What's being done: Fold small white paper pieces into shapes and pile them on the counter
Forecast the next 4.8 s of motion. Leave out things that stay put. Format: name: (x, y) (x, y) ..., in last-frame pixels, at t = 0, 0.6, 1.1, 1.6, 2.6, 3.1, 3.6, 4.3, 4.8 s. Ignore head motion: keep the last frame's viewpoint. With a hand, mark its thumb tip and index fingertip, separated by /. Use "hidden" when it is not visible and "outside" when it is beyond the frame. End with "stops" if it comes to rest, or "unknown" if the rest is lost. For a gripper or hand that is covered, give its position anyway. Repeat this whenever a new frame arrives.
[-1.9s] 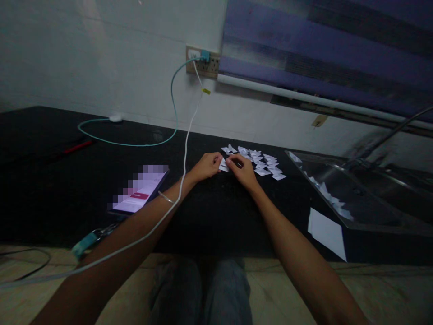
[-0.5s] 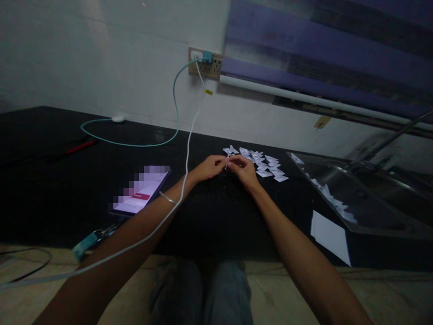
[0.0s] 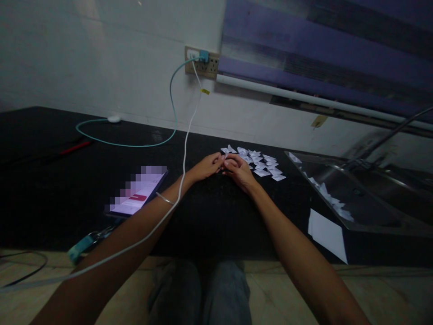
left hand: (226, 158)/(221, 165) (226, 159)/(222, 163) (226, 159)/(223, 162) (225, 159)/(223, 162) (228, 160)/(224, 168) (226, 166)/(221, 174) (225, 161)/(220, 172) stops

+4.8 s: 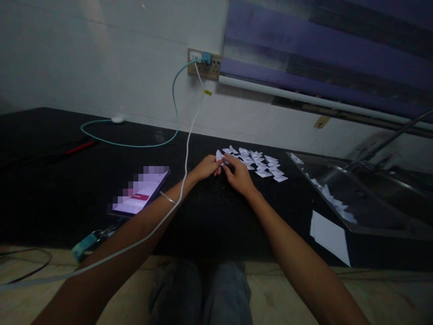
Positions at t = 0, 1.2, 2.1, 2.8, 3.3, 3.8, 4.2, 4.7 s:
left hand: (225, 159)/(219, 173) (226, 150)/(219, 166) (224, 150)/(220, 168) (226, 153)/(222, 159) (226, 153)/(225, 155) (228, 152)/(224, 157) (228, 154)/(226, 158) (226, 151)/(225, 152)
right hand: (224, 167)/(220, 158) (223, 165)/(216, 159) (226, 159)/(227, 165) (229, 157)/(229, 160) stops

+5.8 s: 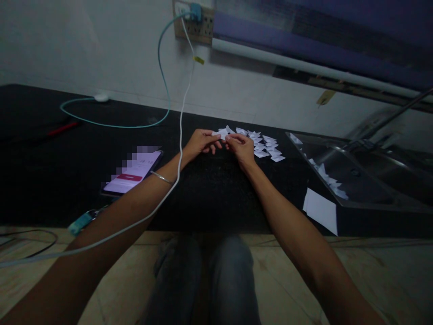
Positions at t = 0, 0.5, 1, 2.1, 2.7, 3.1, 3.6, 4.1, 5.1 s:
small folded white paper: (222, 135) (221, 135) (216, 141) (220, 135) (217, 134) (215, 132) (219, 134) (222, 133) (217, 137)
left hand: (223, 133)/(220, 143) (221, 129)/(219, 138) (218, 130)/(213, 136) (223, 139)/(220, 142) (222, 140)/(217, 144) (218, 136)/(213, 140) (222, 139)/(219, 143) stops
right hand: (225, 136)/(226, 138) (221, 138)/(221, 141) (217, 144)/(215, 142) (223, 139)/(232, 138) (223, 140)/(228, 140) (222, 141)/(222, 142) (221, 141)/(220, 143) (223, 140)/(224, 145) (227, 135)/(227, 140)

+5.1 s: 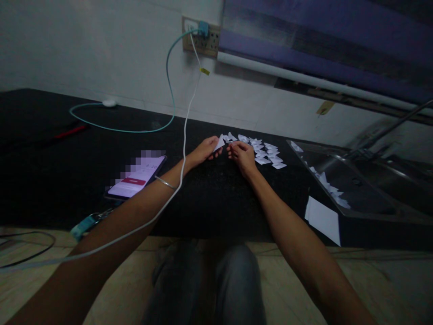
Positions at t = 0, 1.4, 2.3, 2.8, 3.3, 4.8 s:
small folded white paper: (220, 144) (222, 154) (222, 151) (223, 152) (225, 155) (227, 156)
left hand: (223, 138)/(221, 148) (228, 149)/(225, 157) (227, 147)/(221, 153) (228, 147)/(224, 153) (226, 151)/(224, 156) (227, 156)/(226, 160)
right hand: (230, 142)/(230, 147) (227, 150)/(228, 153) (228, 145)/(230, 146) (227, 146)/(225, 147) (227, 148)/(229, 149) unknown

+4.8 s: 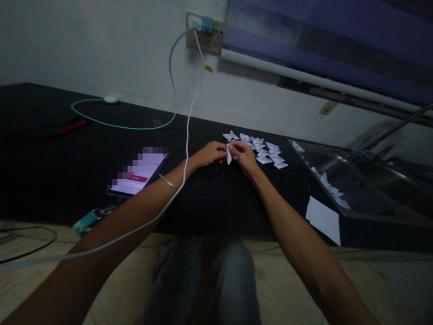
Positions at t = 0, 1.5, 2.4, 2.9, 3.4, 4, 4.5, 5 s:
small folded white paper: (229, 154) (224, 145) (227, 147) (227, 150) (227, 150) (226, 151) stops
left hand: (229, 155)/(228, 159) (225, 132)/(225, 152) (230, 138)/(228, 155) (230, 143)/(226, 158) (232, 145)/(223, 156) (232, 144)/(225, 157) (230, 145)/(222, 156) (230, 140)/(224, 158)

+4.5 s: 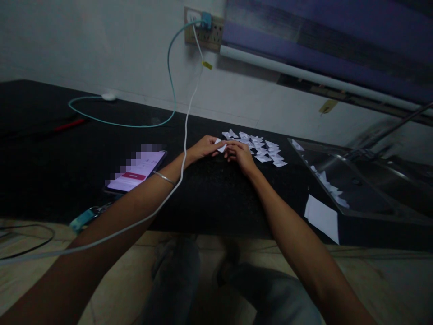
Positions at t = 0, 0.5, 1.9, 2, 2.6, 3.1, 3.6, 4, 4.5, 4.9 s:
small folded white paper: (221, 146) (222, 149) (226, 139) (226, 140) (227, 142) (226, 144) (225, 144) (226, 142) stops
left hand: (229, 143)/(220, 154) (229, 138)/(223, 156) (226, 140)/(224, 139) (227, 140)/(223, 141) (226, 140)/(225, 141) (225, 141)/(223, 137) (228, 143)/(224, 146) (228, 143)/(226, 147) (225, 144)/(226, 141) (225, 143)/(226, 140)
right hand: (225, 145)/(221, 146) (225, 146)/(225, 148) (229, 141)/(228, 139) (229, 140)/(228, 140) (230, 139)/(230, 142) (229, 141)/(232, 137) (228, 141)/(228, 142) (228, 139)/(225, 143) (228, 145)/(229, 137) (229, 143)/(229, 138)

